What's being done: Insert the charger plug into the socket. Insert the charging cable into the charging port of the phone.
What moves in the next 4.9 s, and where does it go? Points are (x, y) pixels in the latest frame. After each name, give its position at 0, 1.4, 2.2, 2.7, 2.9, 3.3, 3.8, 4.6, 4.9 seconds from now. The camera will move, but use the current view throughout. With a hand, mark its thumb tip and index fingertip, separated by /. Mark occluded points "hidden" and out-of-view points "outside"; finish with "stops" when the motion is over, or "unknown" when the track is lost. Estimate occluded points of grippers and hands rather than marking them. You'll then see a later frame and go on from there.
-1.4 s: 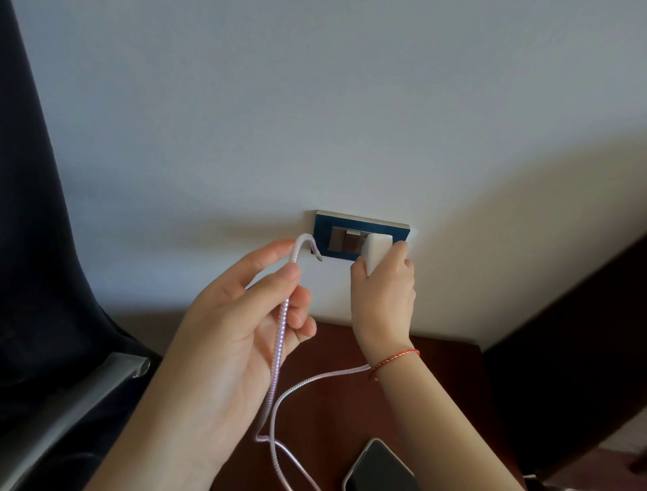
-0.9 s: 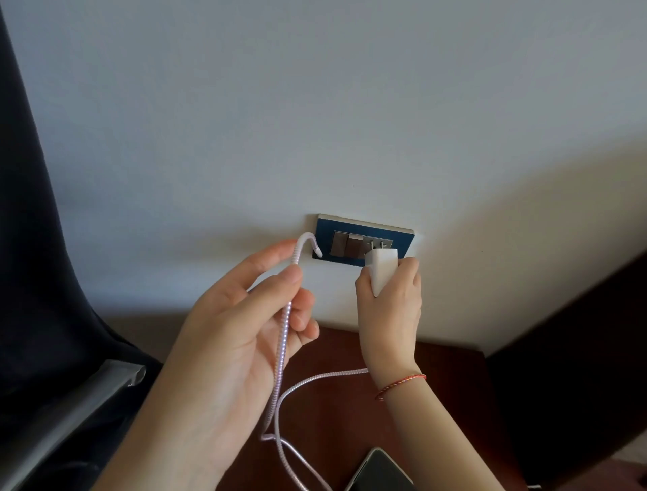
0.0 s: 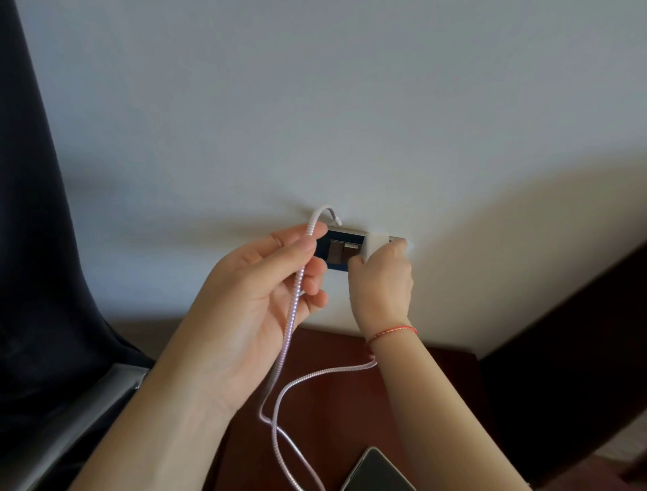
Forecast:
white braided charging cable: (273, 417) (256, 416) hidden hidden hidden hidden hidden outside outside
left hand: (316, 242)/(340, 231) (328, 236)/(341, 214) unknown
right hand: (365, 256)/(382, 249) (375, 230)/(356, 277) unknown

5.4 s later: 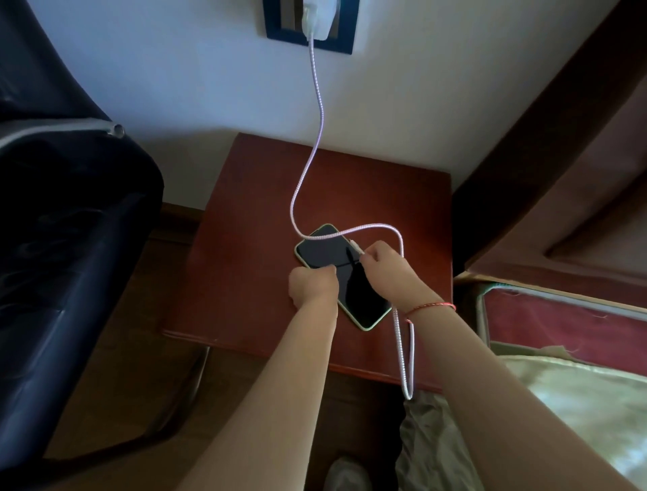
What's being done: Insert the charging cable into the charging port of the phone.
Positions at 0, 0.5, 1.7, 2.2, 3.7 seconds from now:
white braided charging cable: (399, 238) (386, 212) hidden hidden hidden
smartphone in green case: (345, 277) (331, 275) hidden hidden hidden
left hand: (331, 267)/(315, 274) (328, 233)/(326, 241) unknown
right hand: (366, 252)/(364, 261) (388, 240)/(388, 247) unknown

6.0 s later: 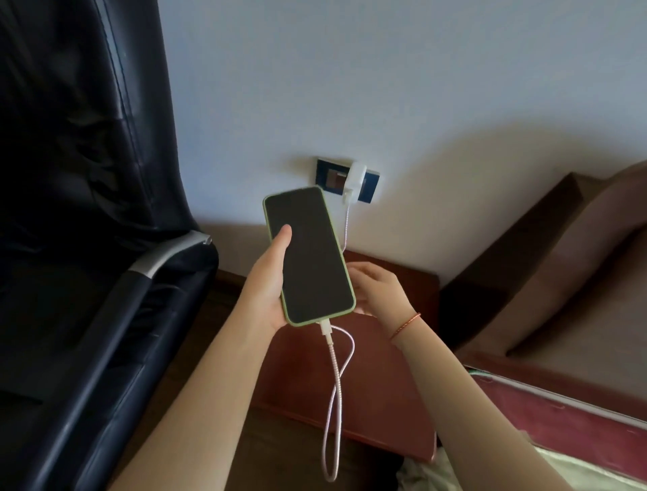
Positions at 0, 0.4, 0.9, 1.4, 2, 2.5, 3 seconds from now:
white braided charging cable: (335, 395) (336, 385) (364, 373) (383, 341) (375, 288) (383, 276) (376, 302)
smartphone in green case: (308, 255) (287, 284) (281, 298) (292, 290) (311, 313) (314, 320) (311, 319)
left hand: (288, 229)/(311, 243) (272, 262)/(283, 268) (265, 277)/(277, 282) (277, 270)/(287, 275) (300, 298)/(305, 299) (301, 305)/(295, 314) (299, 306)/(295, 330)
right hand: (347, 270)/(337, 269) (329, 320)/(336, 299) (320, 315)/(323, 336) (354, 313)/(343, 313) (370, 241)/(360, 236) (346, 293)/(346, 294) (335, 316)/(335, 311)

